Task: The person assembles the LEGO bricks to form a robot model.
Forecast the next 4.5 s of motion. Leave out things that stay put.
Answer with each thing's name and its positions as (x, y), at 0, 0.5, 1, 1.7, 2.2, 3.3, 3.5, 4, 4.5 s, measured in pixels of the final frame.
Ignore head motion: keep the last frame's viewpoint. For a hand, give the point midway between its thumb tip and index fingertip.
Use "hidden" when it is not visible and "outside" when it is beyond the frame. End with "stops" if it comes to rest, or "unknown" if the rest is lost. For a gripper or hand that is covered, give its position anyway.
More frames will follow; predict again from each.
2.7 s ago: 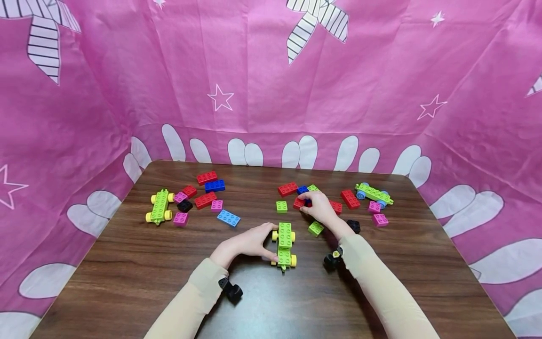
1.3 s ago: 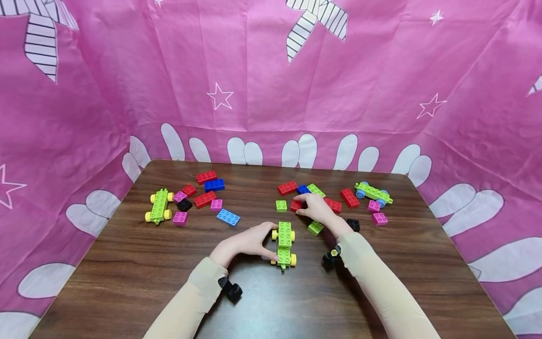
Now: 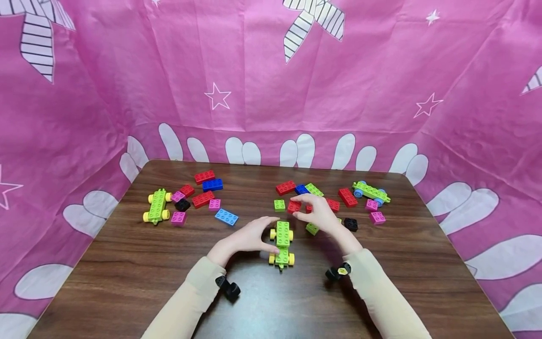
small red square brick: (294, 206) (289, 215) (286, 221) stops
right hand: (297, 207) (292, 216) (289, 224) stops

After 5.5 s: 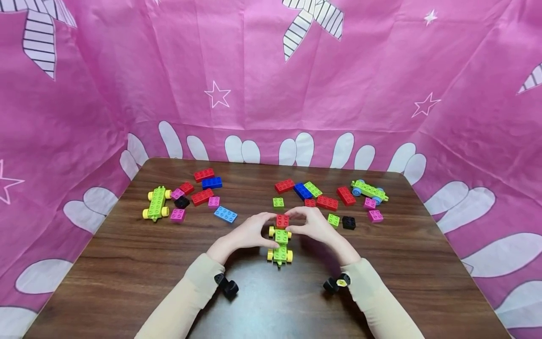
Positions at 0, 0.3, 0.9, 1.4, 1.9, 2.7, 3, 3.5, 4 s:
green wheeled LEGO base with green brick: (280, 243) (282, 243) (290, 237) (293, 232) stops
small red square brick: (282, 220) (284, 219) (291, 214) (293, 210) stops
left hand: (284, 231) (285, 230) (293, 224) (296, 220) (298, 216) (283, 218) (259, 211) (207, 202) (175, 198)
right hand: (290, 223) (291, 222) (299, 216) (303, 212) stops

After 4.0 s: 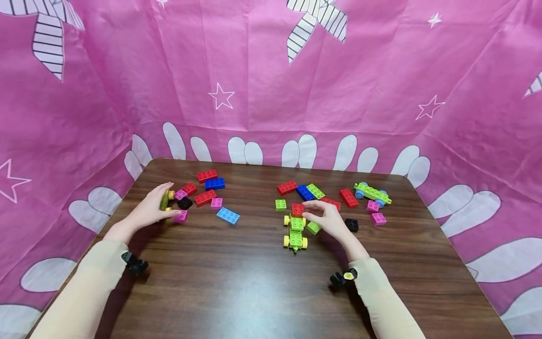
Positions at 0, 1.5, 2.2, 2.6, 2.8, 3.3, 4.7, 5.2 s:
green LEGO base with yellow wheels: (165, 201) (162, 202) (158, 196) (183, 198) (199, 202) (238, 222) (257, 239) (257, 240)
left hand: (178, 198) (165, 203) (162, 197) (189, 200) (206, 204) (245, 224) (266, 243) (262, 241)
right hand: (308, 211) (309, 212) (309, 205) (301, 202) (292, 205) (271, 226) (266, 240) (267, 240)

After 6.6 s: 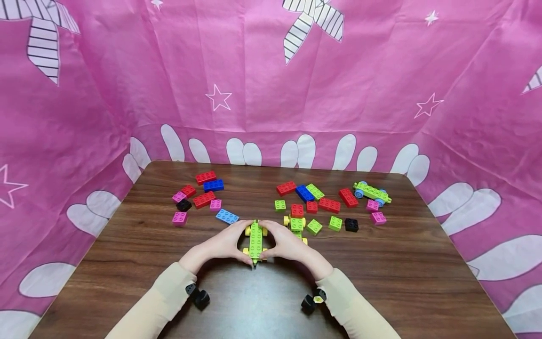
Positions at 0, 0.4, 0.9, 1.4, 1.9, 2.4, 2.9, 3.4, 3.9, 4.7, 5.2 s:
small pink square brick: (215, 204) (215, 204) (215, 204) (215, 204) (216, 204) (216, 203) (216, 203) (220, 203) (234, 210) (252, 228) (254, 231)
left hand: (259, 242) (250, 231) (225, 206) (220, 203) (220, 205) (221, 206) (222, 206) (225, 204) (241, 212) (261, 231) (262, 233)

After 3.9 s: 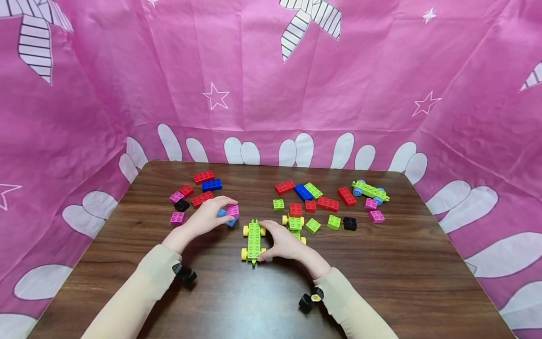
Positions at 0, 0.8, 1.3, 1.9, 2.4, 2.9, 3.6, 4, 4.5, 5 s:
small pink square brick: (232, 210) (250, 228) (253, 231) stops
left hand: (239, 211) (259, 231) stops

